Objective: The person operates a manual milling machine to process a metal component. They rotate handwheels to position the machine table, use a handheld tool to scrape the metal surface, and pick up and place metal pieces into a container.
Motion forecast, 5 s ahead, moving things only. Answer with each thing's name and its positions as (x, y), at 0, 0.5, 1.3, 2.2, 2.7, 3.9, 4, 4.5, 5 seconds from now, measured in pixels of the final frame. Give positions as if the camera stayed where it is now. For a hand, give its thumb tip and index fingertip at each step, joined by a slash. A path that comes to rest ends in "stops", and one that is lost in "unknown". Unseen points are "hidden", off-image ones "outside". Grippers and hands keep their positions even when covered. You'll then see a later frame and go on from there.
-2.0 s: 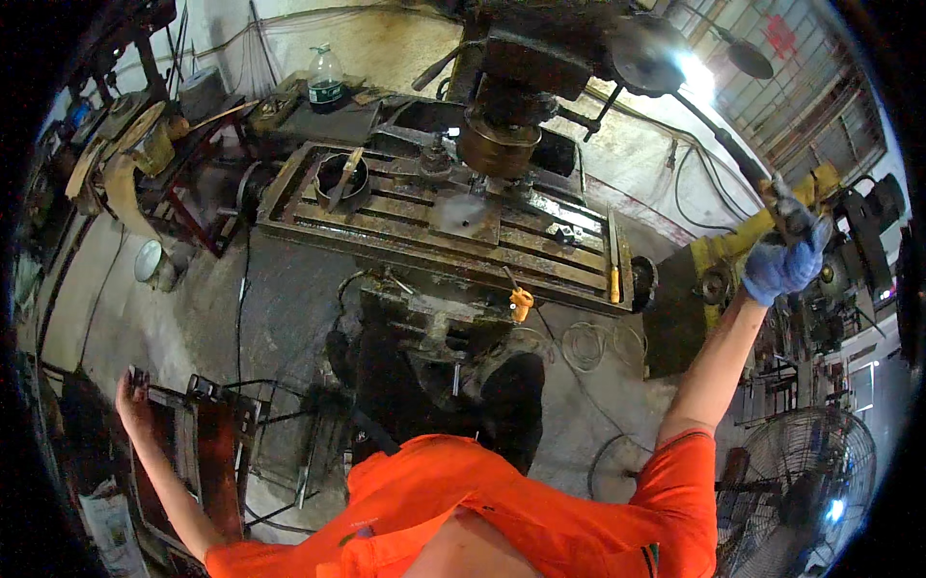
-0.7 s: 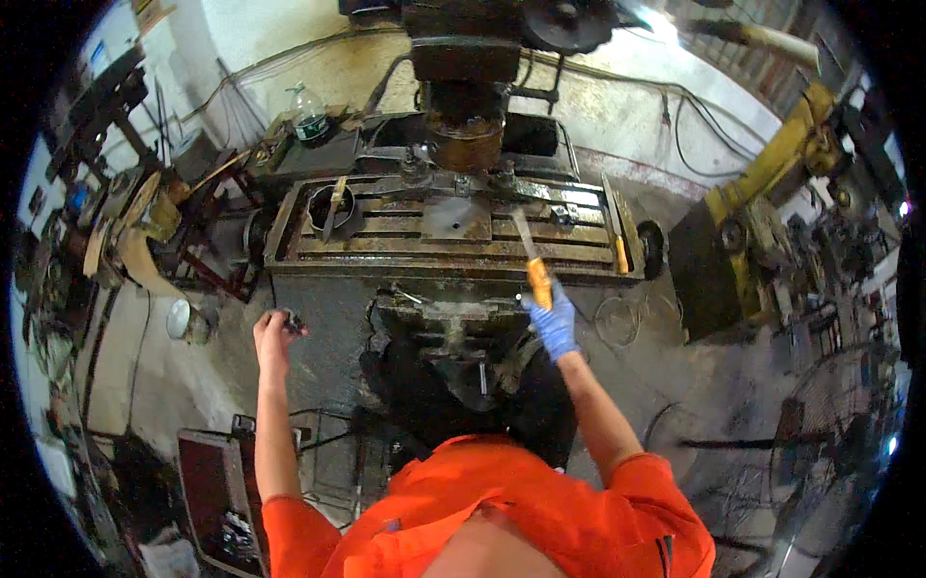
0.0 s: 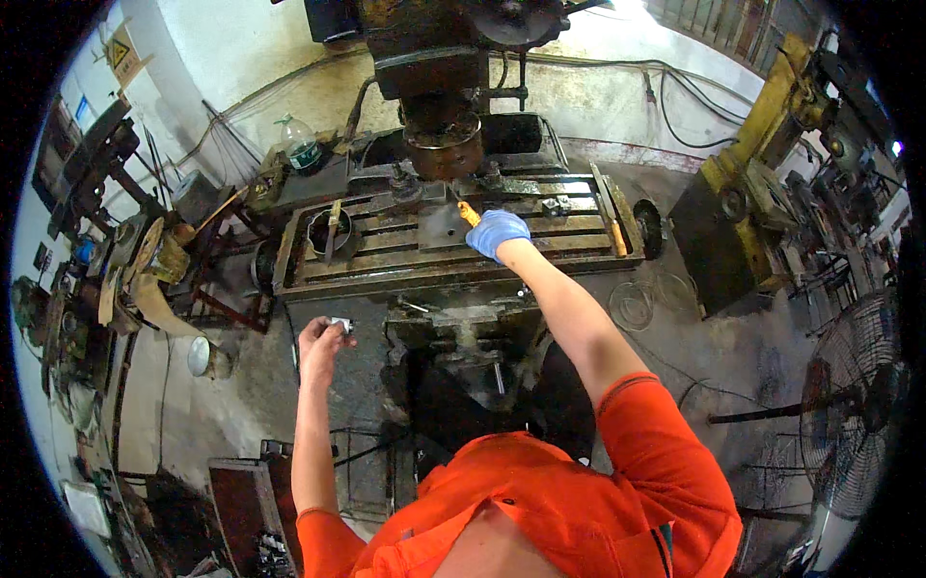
yellow air blow gun: (467, 212) (533, 255) (529, 287) stops
wooden-handled oil brush: (333, 228) (333, 228) (333, 228) (333, 228) (333, 228) (435, 202) (432, 203) (323, 218) (326, 234)
long machine feed lever: outside outside outside (628, 86) (627, 87) (625, 92) (622, 91) (624, 108) (622, 105)
small metal block: (342, 327) (436, 215) (451, 199) (453, 198) hidden hidden hidden hidden hidden
left hand: (338, 324)/(338, 326) (439, 219)/(433, 213) (454, 207)/(448, 197) (454, 204)/(438, 204) (390, 218)/(373, 197) (423, 211)/(422, 204) (420, 212)/(419, 205) (314, 240)/(310, 233) (295, 279)/(279, 262)
right hand: (481, 234)/(490, 232) (539, 285)/(551, 284) (558, 301)/(566, 292) (745, 161)/(713, 151) (739, 156)/(708, 151) (733, 167)/(698, 164) (720, 166)/(693, 154) (705, 183)/(680, 177) (692, 164)/(683, 154)

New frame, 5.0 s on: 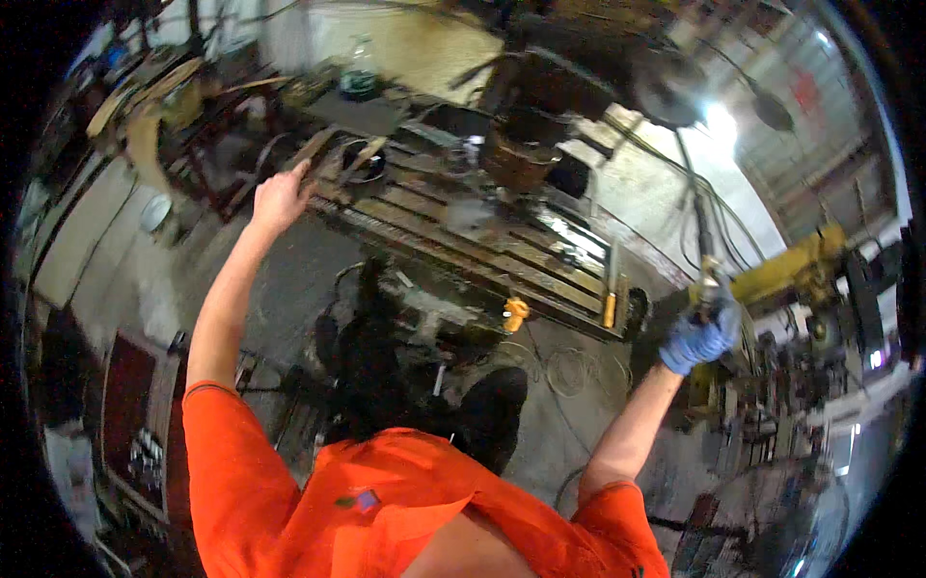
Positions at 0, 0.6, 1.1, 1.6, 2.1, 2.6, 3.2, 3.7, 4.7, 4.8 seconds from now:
yellow air blow gun: (515, 311) (515, 311) (515, 311) (515, 311) (515, 311) (538, 311) (556, 291) (516, 234) (516, 307) (521, 311)
long machine feed lever: (702, 220) hidden hidden (780, 185) (794, 173) stops
small metal block: hidden hidden hidden hidden hidden (120, 354) (221, 237) (322, 242) (482, 210) (485, 208)
left hand: (312, 185)/(307, 160) (141, 413)/(128, 409) (186, 419)/(181, 412) (165, 428)/(162, 423) (177, 443)/(174, 448) (111, 364)/(113, 350) (209, 242)/(219, 229) (318, 241)/(327, 231) (474, 216)/(480, 203) (479, 213)/(484, 201)
right hand: (724, 294)/(720, 282) (745, 272)/(760, 280) (823, 237)/(820, 238) (838, 251)/(844, 229) (591, 341)/(587, 338) (524, 317)/(520, 319) (550, 319)/(561, 307) (513, 258)/(525, 262) (509, 325)/(523, 327) (515, 324)/(529, 330)

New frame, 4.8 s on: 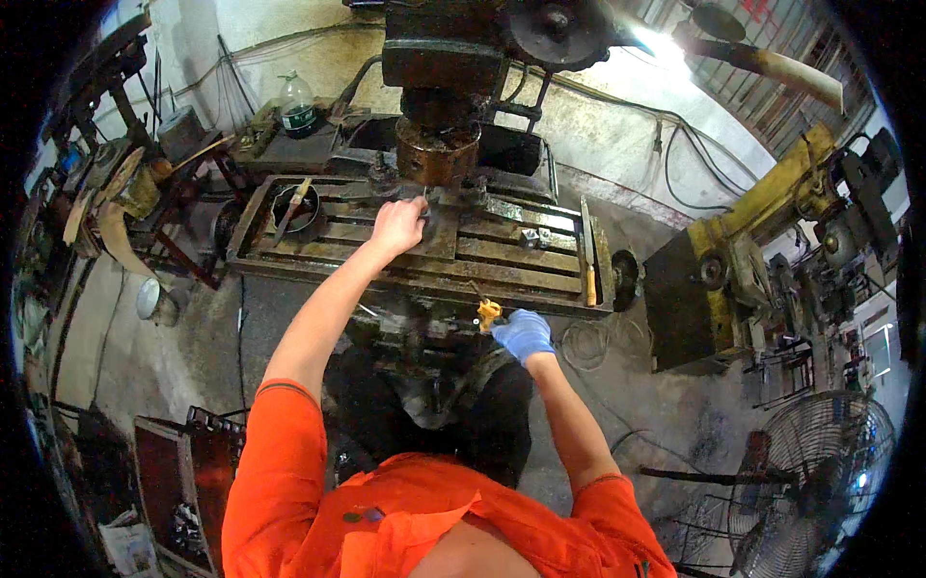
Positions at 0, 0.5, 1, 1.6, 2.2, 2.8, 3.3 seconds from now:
long machine feed lever: (741, 56) (741, 56) (741, 56) (701, 111) (670, 147) (666, 143) (674, 150)
left hand: (420, 220)/(421, 207) (429, 214)/(429, 197) (433, 210)/(422, 202) (428, 205)/(412, 198) (430, 204)/(420, 194) (389, 206)/(384, 182) (246, 273)/(236, 258)
right hand: (490, 323)/(510, 324) (572, 311)/(580, 307) (601, 303)/(606, 301) (823, 211)/(795, 174) (758, 246)/(722, 229) (754, 255)/(719, 225) (761, 254)/(723, 214)

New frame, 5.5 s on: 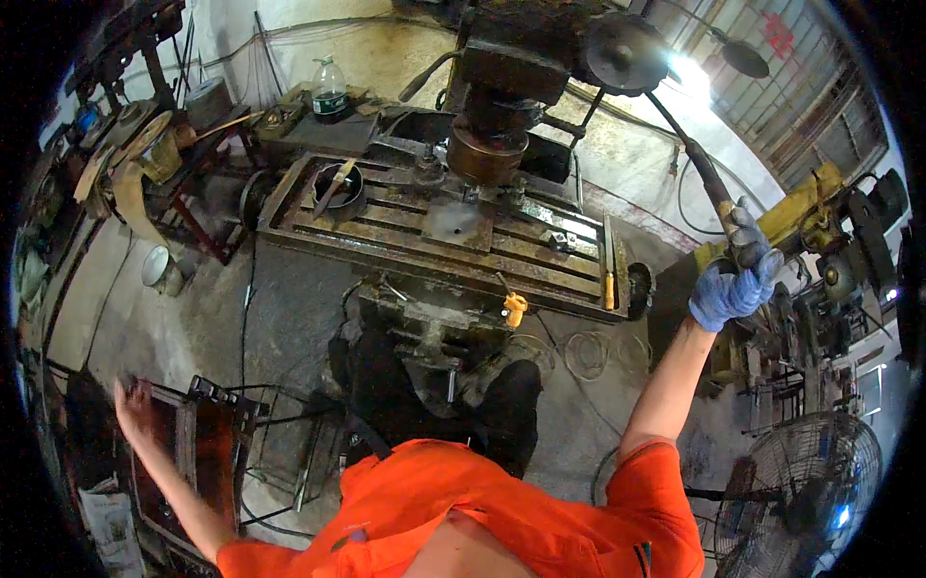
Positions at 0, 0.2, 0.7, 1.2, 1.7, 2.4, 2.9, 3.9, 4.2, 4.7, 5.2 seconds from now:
yellow air blow gun: (515, 306) (515, 306) (515, 306) (514, 303) (501, 258) (507, 221) (500, 225) (499, 233) (499, 231) (506, 253) (526, 267)
long machine feed lever: (708, 173) (714, 165) (770, 116) stops
small metal block: (129, 384) (208, 277) (339, 245) (332, 244) (339, 268) (387, 273) (374, 278) (389, 287) (400, 280) (425, 253) (456, 208)
left hand: (116, 386)/(123, 377) (194, 283)/(205, 272) (333, 246)/(339, 233) (331, 253)/(331, 236) (339, 268)/(337, 265) (385, 268)/(385, 272) (370, 277)/(367, 280) (387, 285)/(383, 287) (399, 276)/(393, 279) (423, 254)/(418, 253) (454, 215)/(456, 201)
right hand: (772, 256)/(741, 239) (783, 241)/(764, 234) (680, 268)/(675, 263) (503, 312)/(506, 313) (502, 281)/(521, 284) (509, 244)/(523, 249) (502, 246)/(518, 252) (502, 249)/(512, 254) (501, 254)/(513, 260) (508, 279)/(524, 284) (526, 290)/(547, 297)

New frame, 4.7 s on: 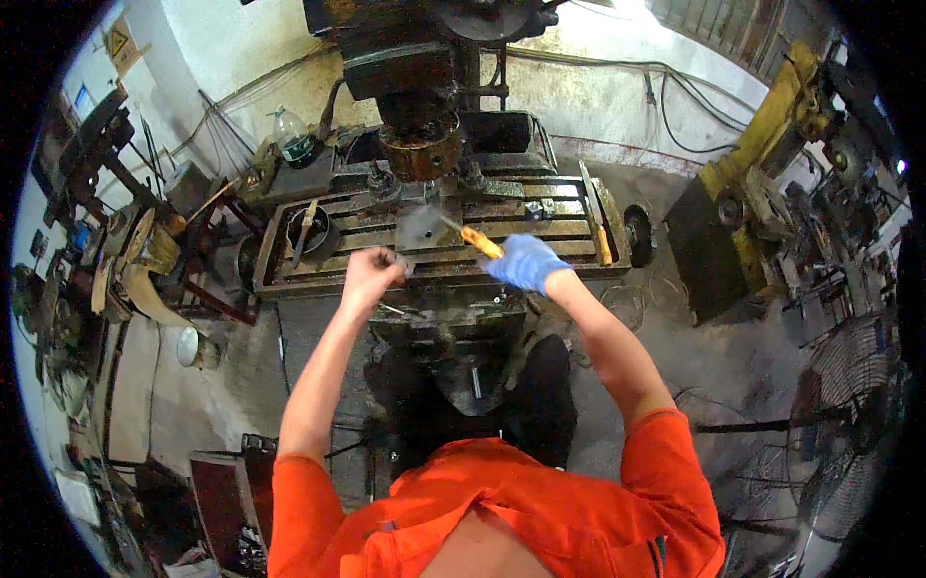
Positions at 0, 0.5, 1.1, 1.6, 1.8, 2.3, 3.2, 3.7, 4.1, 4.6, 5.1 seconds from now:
yellow air blow gun: (479, 241) (501, 250) (505, 286) stops
wooden-handled oil brush: (304, 230) (304, 230) (304, 230) (304, 230) (304, 230) (304, 230) (304, 230) (304, 230) (315, 220) (412, 198) (420, 205)
long machine feed lever: outside outside outside outside outside (616, 62) (625, 87) (628, 87) (633, 81) (631, 88) (633, 105)
small metal block: (402, 266) (426, 212) (431, 195) (426, 195) (428, 193) (428, 194) (430, 194) hidden hidden hidden hidden
left hand: (400, 267)/(396, 268) (426, 219)/(424, 205) (434, 206)/(426, 194) (428, 204)/(420, 189) (432, 203)/(420, 191) (433, 201)/(420, 196) (434, 203)/(418, 204) (310, 237)/(294, 218) (301, 240)/(303, 235) (401, 206)/(399, 201) (402, 218)/(404, 213)
right hand: (488, 266)/(510, 266) (508, 273)/(537, 272) (509, 300)/(526, 291) (768, 28)/outside (794, 15)/outside (756, 120)/(716, 114) (728, 152)/(698, 135) (729, 160)/(699, 147) (732, 153)/(703, 123) (734, 166)/(697, 148) (713, 181)/(680, 155)

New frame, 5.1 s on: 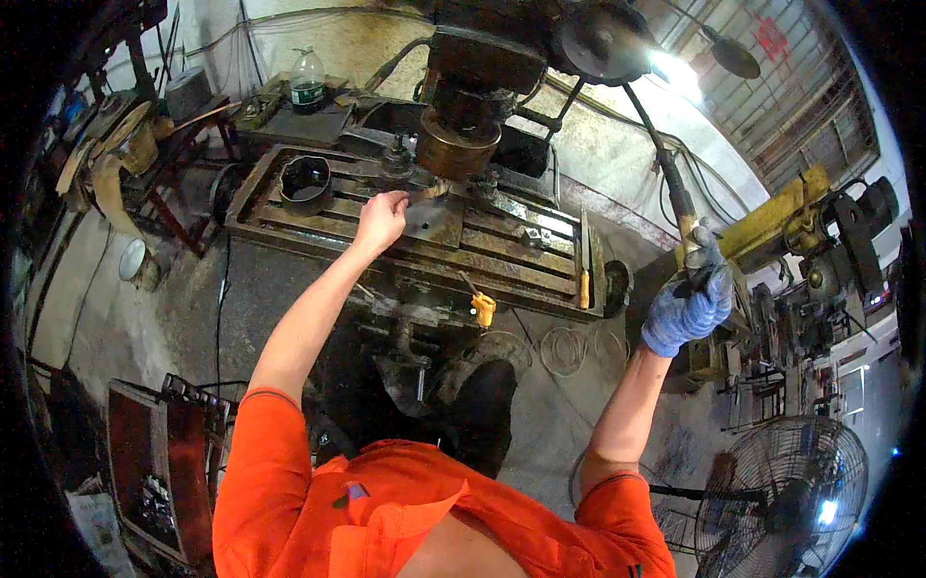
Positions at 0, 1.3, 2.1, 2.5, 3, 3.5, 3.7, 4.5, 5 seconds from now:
yellow air blow gun: (483, 308) (483, 308) (483, 308) (483, 308) (483, 308) (497, 298) (515, 266) (407, 311) (351, 340)
wooden-handled oil brush: (425, 194) (437, 201) (445, 191) (407, 185) (311, 171) (306, 183) stops
long machine feed lever: (674, 182) (666, 181) (729, 149) (741, 126) (753, 97) (753, 97) (753, 97) (753, 97) hidden
left hand: (404, 201)/(406, 196) (406, 208)/(406, 207) (417, 199)/(414, 199) (384, 195)/(382, 192) (300, 193)/(298, 186) (256, 217)/(253, 207) (220, 253)/(219, 236) (286, 294)/(292, 289) (179, 373)/(173, 355)
right hand: (723, 272)/(701, 240) (710, 263)/(712, 235) (792, 212)/(804, 196) unknown

